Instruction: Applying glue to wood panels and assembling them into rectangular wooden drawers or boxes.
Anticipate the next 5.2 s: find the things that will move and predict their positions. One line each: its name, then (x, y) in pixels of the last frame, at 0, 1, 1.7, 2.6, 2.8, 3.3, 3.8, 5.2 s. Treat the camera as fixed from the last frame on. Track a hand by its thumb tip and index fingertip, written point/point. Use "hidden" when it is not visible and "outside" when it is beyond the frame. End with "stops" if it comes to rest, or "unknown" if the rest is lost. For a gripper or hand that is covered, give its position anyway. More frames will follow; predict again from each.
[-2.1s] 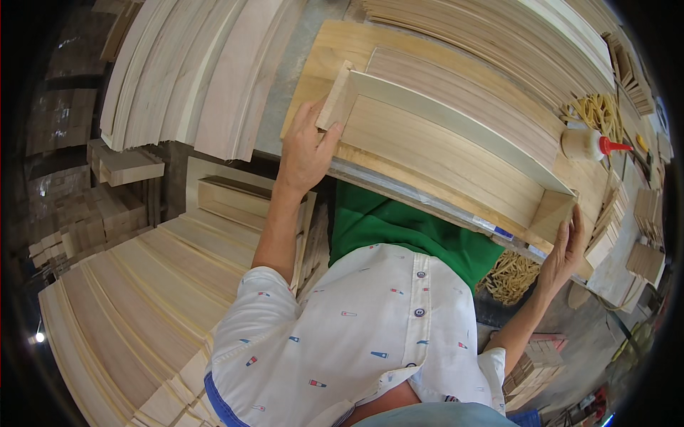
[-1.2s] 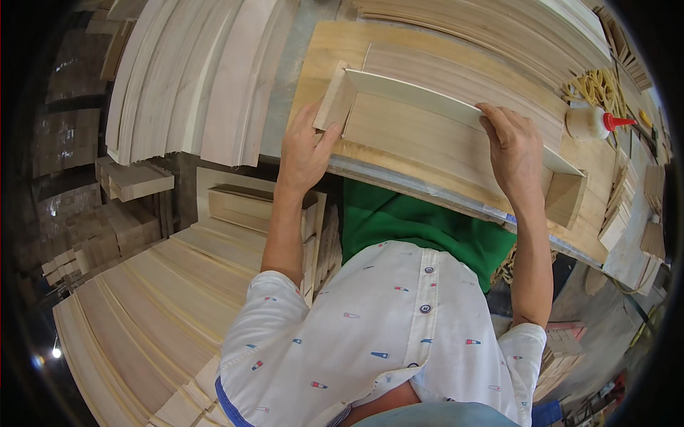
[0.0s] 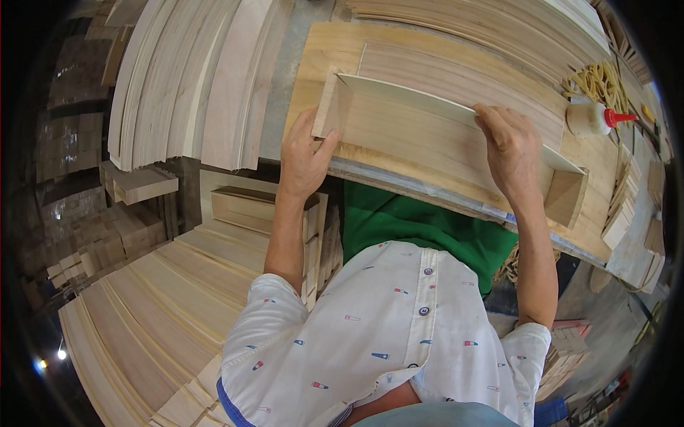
rectangular wooden box: (440, 136) (473, 148) (491, 164) (491, 164) (491, 164) (491, 164) (514, 184) (445, 151)
long wooden side panel: (460, 81) (489, 97) (526, 83) (468, 77) (462, 153) (521, 163) (512, 160) (461, 135)
left hand: (334, 130)/(328, 113) (423, 80)/(433, 37) (439, 28)/(440, 17) (490, 243)/(563, 205) (442, 202)/(505, 132) (430, 177)/(484, 120) (443, 179)/(492, 124) (339, 158)/(359, 70)
right hand: (483, 120)/(479, 112) (528, 188)/(541, 162) (552, 233)/(561, 216) (554, 245)/(596, 163) (549, 245)/(579, 168) (557, 248)/(599, 170) (555, 239)/(587, 168) (564, 250)/(596, 178)

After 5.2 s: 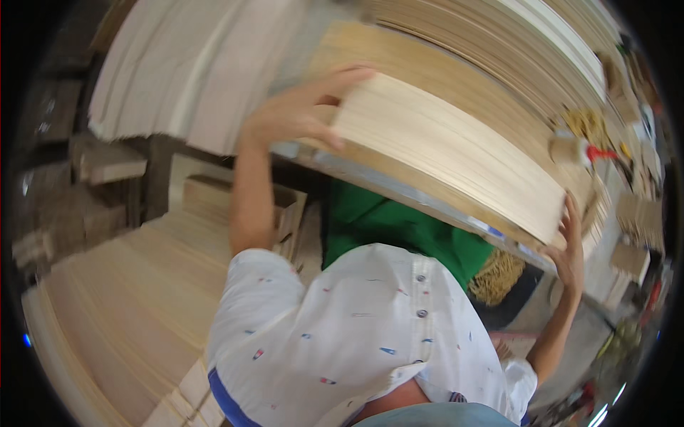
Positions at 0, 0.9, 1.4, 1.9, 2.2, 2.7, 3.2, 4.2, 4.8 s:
rectangular wooden box: (449, 160) (463, 173) (462, 175) (442, 163) (440, 160) (446, 156) (444, 193) (504, 162) (493, 154)
long wooden side panel: (454, 147) (479, 166) (478, 168) (445, 153) (449, 141) (455, 138) (448, 185) (496, 189) (483, 182)
left hand: (337, 158)/(366, 74) (323, 114)/(326, 59) (309, 91)/(309, 68) (313, 119)/(300, 110) (336, 97)/(355, 96) (343, 95)/(354, 102) (289, 131)/(295, 120) (369, 156)/(369, 48) (349, 142)/(359, 46)
right hand: (538, 254)/(567, 192) (528, 236)/(559, 184) (558, 220)/(556, 195) (546, 214)/(535, 201) (550, 204)/(535, 193) (551, 200)/(537, 187) (543, 229)/(531, 210) (540, 238)/(576, 177) (534, 232)/(567, 169)

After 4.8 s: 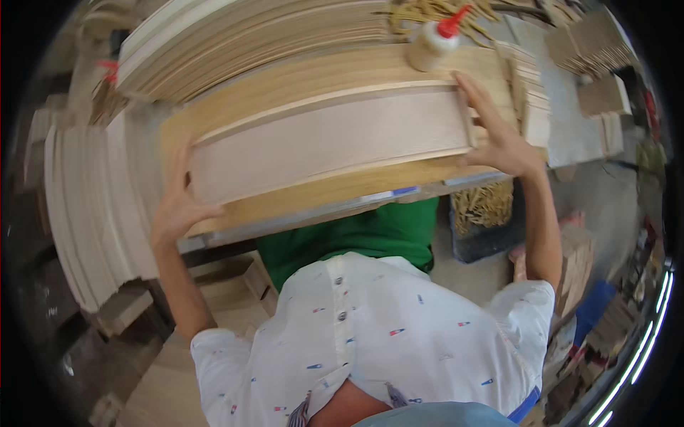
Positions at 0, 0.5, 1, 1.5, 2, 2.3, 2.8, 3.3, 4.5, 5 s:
yellow rubber band: hidden hidden hidden hidden hidden hidden outside (478, 5) (297, 244) (316, 141)
left hand: (218, 216)/(180, 138) (233, 210)/(204, 129) (232, 220)/(203, 131) (231, 224)/(193, 136) (170, 203)/(148, 178) (181, 240)/(165, 224) (190, 234)/(180, 221) (178, 246)/(166, 230) (229, 240)/(219, 221) (181, 197)/(171, 166)
right hand: (457, 168)/(452, 76) (465, 158)/(457, 79) (471, 155)/(463, 79) (455, 164)/(461, 81) (464, 10)/(464, 4) outside (442, 2)/outside outside (370, 244)/(358, 215) (506, 117)/(500, 93)

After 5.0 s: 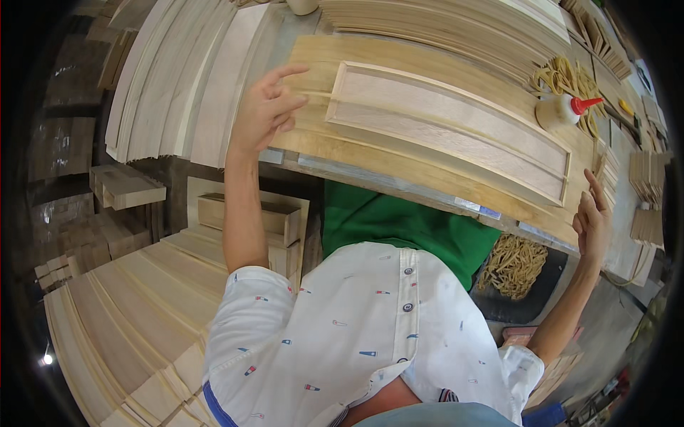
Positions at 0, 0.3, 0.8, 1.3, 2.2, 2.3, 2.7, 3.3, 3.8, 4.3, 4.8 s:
rectangular wooden box: (454, 126) (454, 126) (453, 123) (455, 123) (459, 133) (463, 131) (461, 131) (459, 133) (454, 164) (472, 136) (463, 141)
long wooden side panel: (445, 155) (445, 155) (444, 155) (447, 155) (457, 161) (462, 159) (461, 159) (456, 163) (473, 139) (496, 107) (484, 111)
yellow rubber band: (454, 126) (455, 112) (458, 92) (461, 89) hidden hidden hidden hidden (463, 149) hidden hidden
left hand: (301, 100)/(303, 69) (326, 86)/(330, 59) (338, 61)/(348, 62) (333, 58)/(343, 63) (317, 75)/(315, 55) (334, 98)/(323, 54) (342, 108)/(331, 63) (324, 93)/(328, 84) (277, 95)/(304, 93) (313, 142)/(306, 56) (342, 159)/(319, 74)
right hand: (585, 194)/(586, 174) (576, 177)/(574, 156) (575, 151)/(564, 149) (570, 158)/(563, 149) (579, 167)/(566, 155) (577, 171)/(565, 158) (555, 171)/(554, 161) (567, 168)/(548, 168) (576, 199)/(549, 190) (575, 217)/(583, 148) (539, 219)/(562, 158)

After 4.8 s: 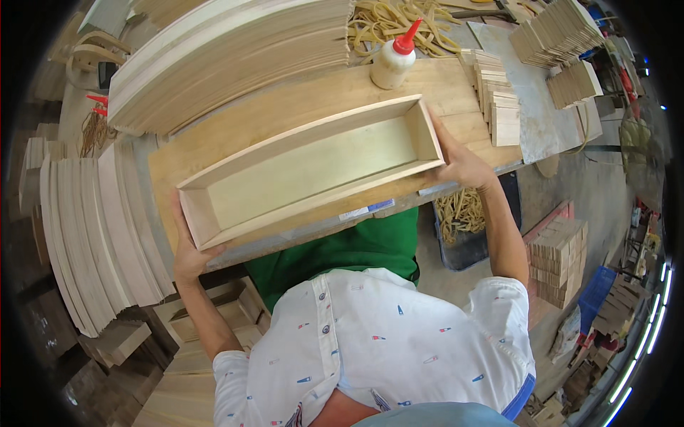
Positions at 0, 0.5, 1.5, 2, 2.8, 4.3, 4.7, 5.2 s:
long wooden side panel: (299, 137) (308, 134) (266, 157) (266, 157) (266, 157) (292, 136) stops
yellow rubber band: hidden hidden outside (346, 159) (293, 209) (315, 194) hidden hidden
left hand: (227, 251)/(173, 190) (194, 209)/(183, 182) (166, 213)/(151, 193) (344, 180)/(342, 155) (177, 262)/(158, 232) (181, 182)/(190, 177) (189, 223)/(157, 186) (215, 247)/(182, 173)
right hand: (435, 178)/(425, 103) (413, 116)/(406, 98) (453, 7)/(455, 6) (362, 172)/(358, 163) (485, 127)/(476, 104) (436, 93)/(426, 91) (431, 139)/(426, 85) (438, 174)/(409, 94)

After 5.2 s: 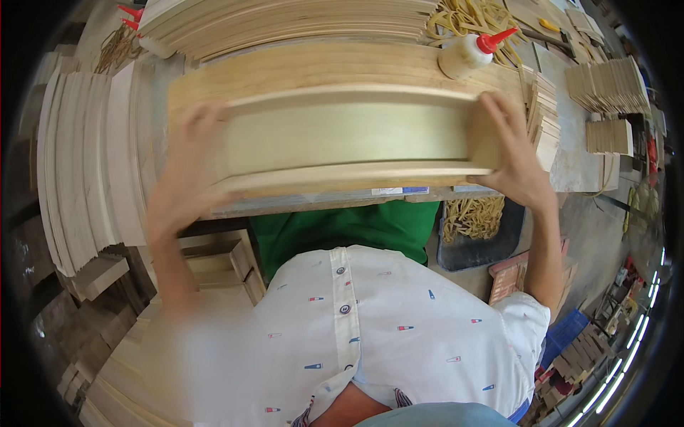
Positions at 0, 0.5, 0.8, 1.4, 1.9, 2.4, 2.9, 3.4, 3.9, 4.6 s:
rectangular wooden box: (351, 137) (350, 141) (356, 139) (367, 144) (352, 141) (343, 136) (352, 122) (190, 192) (179, 277) (173, 263)
long wooden side panel: (351, 94) (351, 105) (359, 104) (358, 110) (348, 108) (353, 99) (359, 74) (190, 109) (175, 245) hidden
yellow rubber band: hidden hidden hidden hidden hidden hidden (353, 145) (190, 177) hidden hidden
left hand: (231, 190)/(218, 98) (249, 184)/(255, 98) (255, 185)/(258, 100) (213, 142)/(207, 107) (196, 136)/(197, 120) (199, 178)/(211, 157) (228, 202)/(224, 188) (251, 244)/(248, 234) (266, 260)/(265, 252) (250, 249)/(249, 241)
right hand: (482, 176)/(485, 92) (468, 181)/(461, 100) (467, 180)/(466, 100) (492, 121)/(479, 112) (496, 120)/(484, 112) (482, 94)/(472, 83) (452, 102)/(442, 90) (274, 164)/(267, 155) (198, 250)/(198, 242) (235, 269)/(235, 263)

